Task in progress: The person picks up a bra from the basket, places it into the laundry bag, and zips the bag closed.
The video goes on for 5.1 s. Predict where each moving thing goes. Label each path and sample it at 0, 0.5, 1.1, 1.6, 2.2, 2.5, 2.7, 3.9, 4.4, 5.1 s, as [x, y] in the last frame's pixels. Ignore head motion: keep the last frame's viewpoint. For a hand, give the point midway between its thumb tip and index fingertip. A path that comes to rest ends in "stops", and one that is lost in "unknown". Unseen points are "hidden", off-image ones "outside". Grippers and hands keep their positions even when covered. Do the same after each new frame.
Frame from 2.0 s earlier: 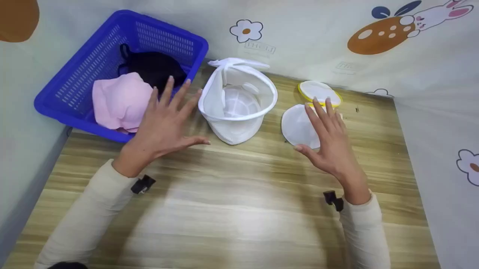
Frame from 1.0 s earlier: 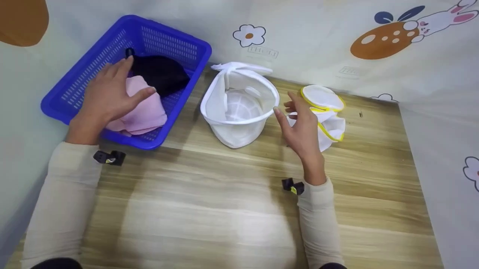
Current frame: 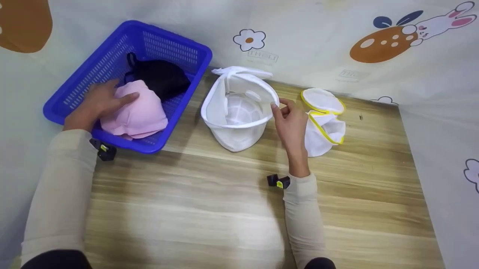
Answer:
pink bra: [135, 111] [138, 111] [143, 113] [143, 114] [143, 113] [143, 114] [145, 114] [146, 114] [145, 109] [142, 97]
left hand: [125, 87] [129, 96] [132, 106] [131, 107] [131, 110] [132, 112] [132, 113] [136, 117] [128, 110] [119, 97]

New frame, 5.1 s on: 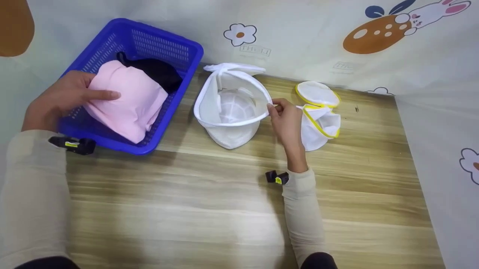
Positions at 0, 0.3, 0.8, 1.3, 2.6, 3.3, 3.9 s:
pink bra: [127, 99] [123, 93] [133, 83] [144, 77] [194, 81] [211, 86] [222, 86]
white mesh laundry bag: [232, 108] [233, 108] [232, 108] [233, 108] [234, 111] [236, 114] [233, 120]
left hand: [109, 98] [104, 92] [117, 81] [128, 75] [184, 77] [204, 80] [212, 79]

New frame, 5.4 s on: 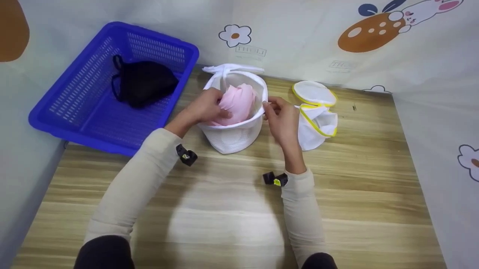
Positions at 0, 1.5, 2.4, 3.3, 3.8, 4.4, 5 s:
pink bra: [235, 105] [239, 106] [213, 105] stops
left hand: [226, 114] [228, 106] [194, 100] [195, 102] [193, 93] [189, 90] [185, 91]
right hand: [261, 103] [264, 102] [266, 102] [271, 101] [273, 101] [271, 102] [270, 95]

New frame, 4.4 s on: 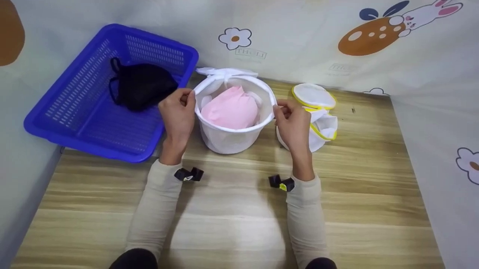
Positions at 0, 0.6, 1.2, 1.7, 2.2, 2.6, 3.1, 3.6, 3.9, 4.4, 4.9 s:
white mesh laundry bag: [234, 119] [231, 120] [229, 120] [230, 121] [230, 121] [230, 124] [230, 128] stops
left hand: [189, 94] [185, 95] [184, 95] [186, 97] [186, 97] [186, 99] [187, 104] stops
right hand: [272, 106] [271, 99] [251, 77] [241, 77] [240, 88] [243, 86] [245, 90] [250, 93] [252, 92] [259, 89] [261, 86]

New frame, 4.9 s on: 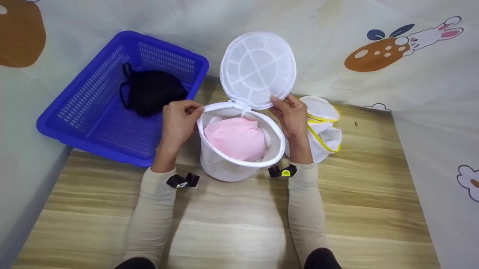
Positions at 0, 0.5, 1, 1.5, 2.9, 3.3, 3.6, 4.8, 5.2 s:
left hand: [200, 109] [200, 109] [201, 109] [200, 108] [206, 113] [205, 113] [205, 115] [208, 116] [209, 117]
right hand: [269, 97] [273, 97] [274, 96] [274, 98] [264, 122] [267, 122] [269, 109] [251, 111] [253, 116]

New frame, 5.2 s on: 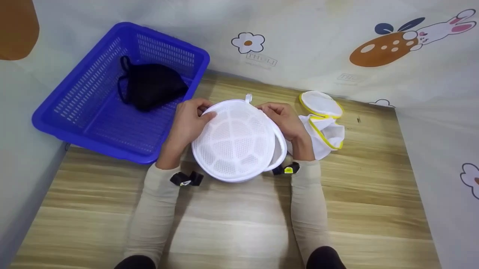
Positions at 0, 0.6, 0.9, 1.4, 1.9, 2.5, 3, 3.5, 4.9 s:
right hand: [255, 112] [256, 119] [254, 124] [257, 120] [259, 117] [264, 112] [267, 113] [270, 113] [274, 114]

